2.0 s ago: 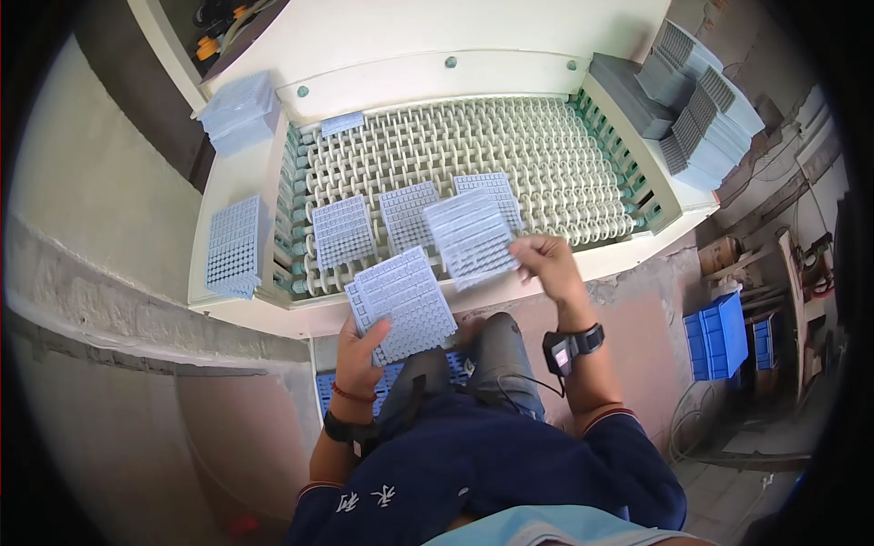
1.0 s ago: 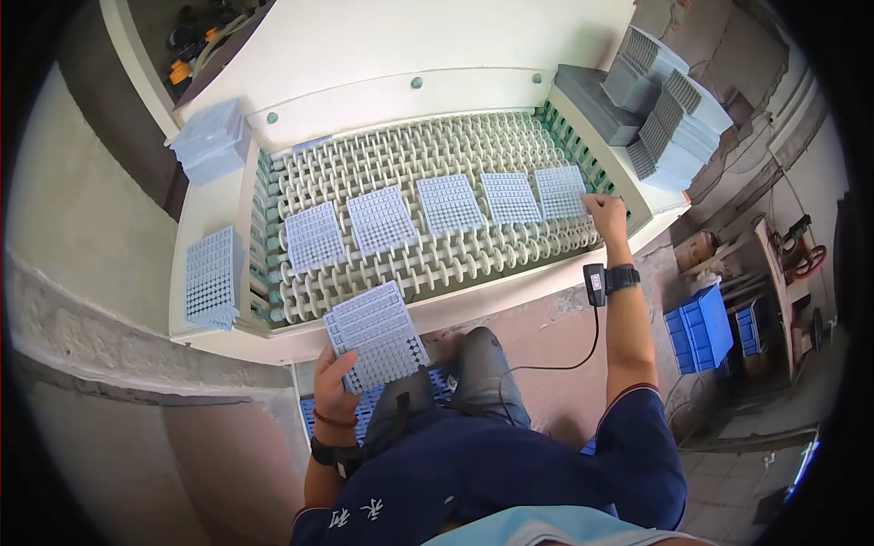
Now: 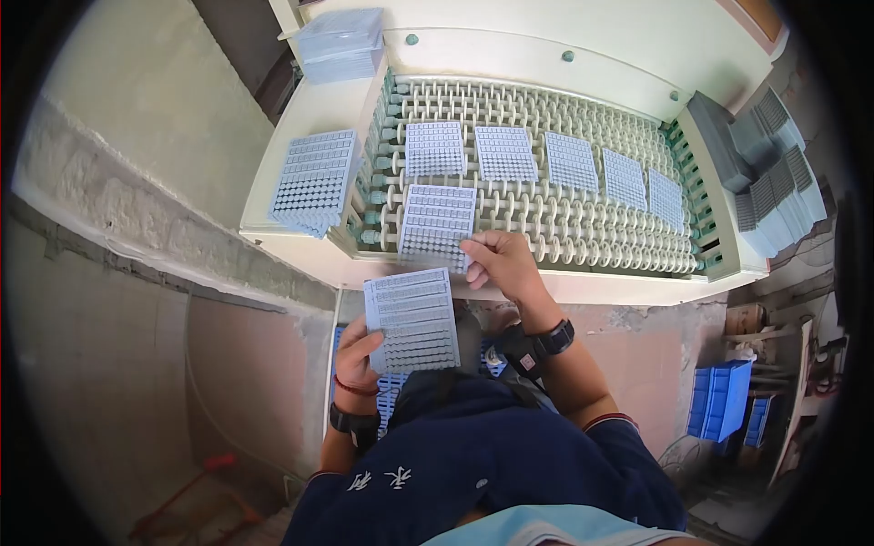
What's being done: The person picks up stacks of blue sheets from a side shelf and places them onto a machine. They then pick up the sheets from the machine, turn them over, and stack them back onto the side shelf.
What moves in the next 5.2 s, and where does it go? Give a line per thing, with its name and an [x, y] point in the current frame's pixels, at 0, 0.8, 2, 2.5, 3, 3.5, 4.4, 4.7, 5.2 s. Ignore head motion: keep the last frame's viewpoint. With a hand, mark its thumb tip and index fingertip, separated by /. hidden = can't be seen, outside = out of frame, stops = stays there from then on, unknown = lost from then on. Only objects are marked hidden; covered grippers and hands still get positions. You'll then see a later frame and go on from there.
stack of blue sheets: [411, 322] [420, 294] [471, 295] [477, 295] [473, 286] hidden hidden hidden hidden
blue sheet: [437, 227] [456, 142] stops
blue sheet: hidden [524, 226] [526, 127] stops
blue sheet: hidden [539, 225] [583, 135] stops
blue sheet: hidden hidden [675, 222] [680, 197] stops
blue sheet: hidden hidden hidden hidden hidden [438, 238] [450, 188] stops
blue sheet: hidden hidden hidden hidden hidden [499, 241] [527, 219] [535, 211] [502, 201]
blue sheet: hidden hidden hidden hidden hidden [548, 242] [681, 252] [685, 232] [685, 232]
blue sheet: hidden hidden hidden hidden hidden hidden [530, 224] [535, 208] [512, 220]
left hand: [376, 336]/[390, 303] [406, 301]/[411, 279] [439, 300]/[458, 276] [445, 306]/[462, 286] [449, 296]/[460, 279] [429, 242]/[409, 209] [519, 265]/[529, 241] [527, 230]/[536, 213] [509, 268]/[522, 248]
right hand: [465, 243]/[462, 252] [558, 238]/[563, 243] [690, 243]/[684, 243] [567, 285]/[565, 279] [509, 293]/[508, 297] [567, 248]/[567, 255] [699, 259]/[697, 265] [655, 265]/[654, 264] [557, 240]/[546, 248]

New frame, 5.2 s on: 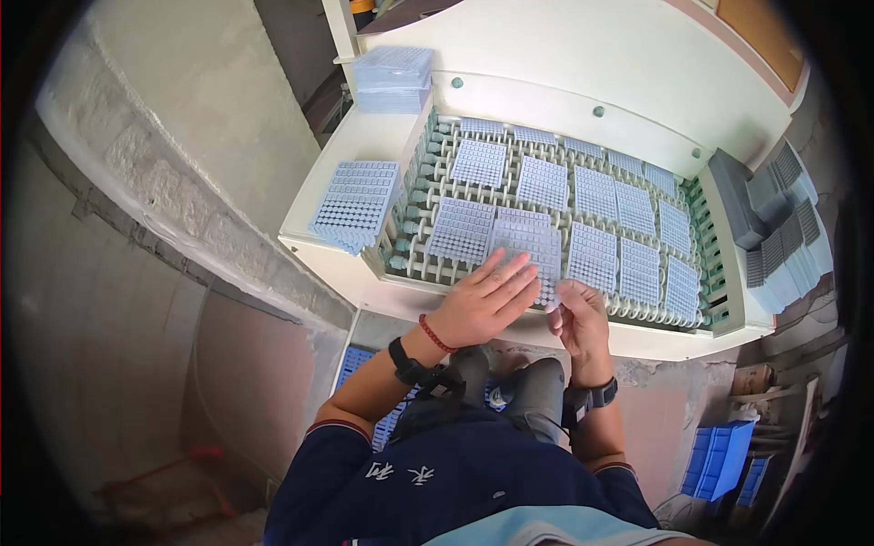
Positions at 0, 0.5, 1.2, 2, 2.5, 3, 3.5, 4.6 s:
stack of blue sheets: [355, 201] [355, 201] [440, 240] [470, 303] [432, 305] [437, 306] [441, 307] [449, 318]
blue sheet: [520, 243] [539, 210] stops
blue sheet: [529, 262] [368, 198] hidden hidden hidden hidden hidden hidden
blue sheet: hidden hidden hidden [513, 291] [462, 239] [488, 218] stops
blue sheet: hidden hidden hidden hidden hidden [484, 290] [527, 279] [557, 229]
blue sheet: hidden hidden hidden hidden hidden [507, 261] [605, 264] [605, 186]
left hand: [521, 304]/[534, 287] [321, 228]/[306, 213] [345, 311]/[344, 269] [437, 321]/[449, 291] [406, 325]/[409, 296] [425, 314]/[429, 289] [428, 316]/[431, 293] [436, 321]/[440, 297]
right hand: [567, 284]/[557, 290] [406, 217]/[403, 224] [463, 259]/[452, 259] [532, 317]/[529, 321] [486, 266]/[484, 275] [537, 267]/[532, 276] [637, 274]/[640, 282] [527, 274]/[544, 255]

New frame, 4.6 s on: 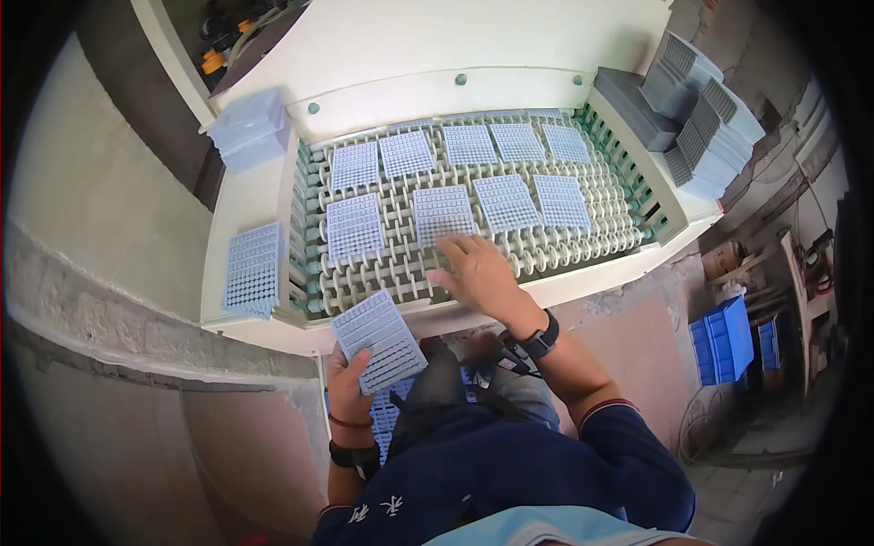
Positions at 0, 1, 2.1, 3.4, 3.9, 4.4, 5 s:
stack of blue sheets: [378, 341] [387, 331] [371, 376] [429, 324] [406, 344] [412, 342] [349, 401]
blue sheet: [444, 216] [419, 134] stops
blue sheet: hidden [600, 188] [569, 146] stops
blue sheet: hidden hidden [421, 270] [425, 216] stops
blue sheet: hidden hidden hidden hidden [609, 204] [587, 180] [587, 180]
left hand: [364, 350]/[362, 325] [355, 345]/[369, 313] [346, 394]/[354, 362] [411, 343]/[412, 317] [373, 364]/[389, 327] [392, 361]/[392, 331] [320, 421]/[330, 391]
right hand: [434, 270]/[444, 245] [619, 195]/[626, 194] [466, 258]/[479, 256] [475, 331]/[471, 331] [627, 217]/[630, 219] [448, 339]/[448, 339] [402, 294]/[401, 298]

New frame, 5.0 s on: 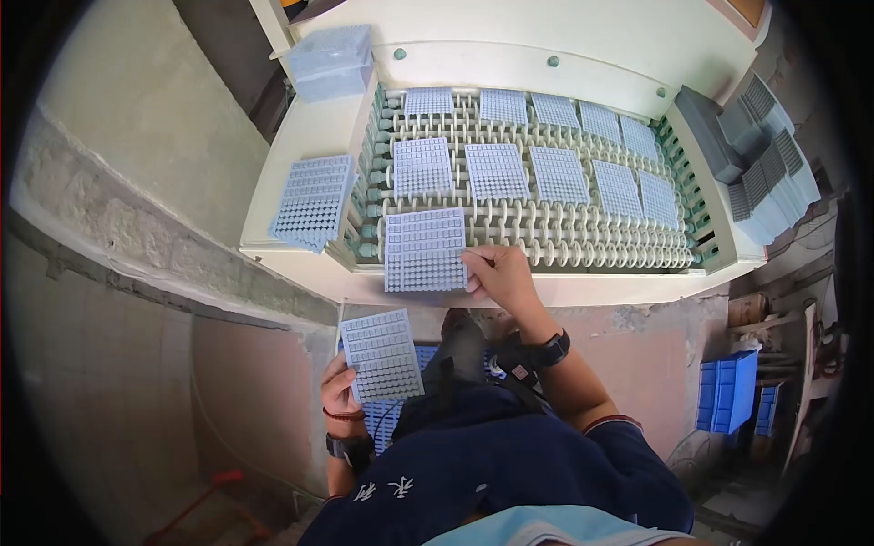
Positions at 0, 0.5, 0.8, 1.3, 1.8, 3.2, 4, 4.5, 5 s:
stack of blue sheets: [382, 356] [471, 292] [464, 296] [470, 307] [479, 308] hidden hidden hidden hidden
blue sheet: [421, 251] [431, 151] stops
blue sheet: [427, 250] [501, 153] stops
blue sheet: hidden hidden [572, 234] [583, 221] [589, 207] [567, 157] stops
blue sheet: hidden hidden [581, 232] [670, 236] [658, 170] stops
blue sheet with red mark: hidden hidden hidden hidden hidden [418, 248] [430, 227] [428, 197] [428, 197]
blue sheet with red mark: hidden hidden hidden hidden hidden [505, 253] [500, 214] stops
blue sheet: hidden hidden hidden hidden hidden [504, 252] [628, 244] [627, 218] [627, 218]
left hand: [347, 372]/[364, 341] [447, 309]/[453, 280] [449, 304]/[457, 280] [432, 315]/[460, 288] [445, 319]/[464, 292] [409, 248]/[392, 225] [426, 250]/[421, 227] [285, 246]/[261, 234] [314, 254]/[275, 240]
right hand: [465, 256]/[461, 260] [507, 304]/[505, 304] [596, 245]/[594, 255] [685, 248]/[688, 250] [559, 255]/[572, 229] [528, 266]/[528, 272] [639, 264]/[644, 261] [461, 248]/[460, 241] [324, 208]/[337, 218]

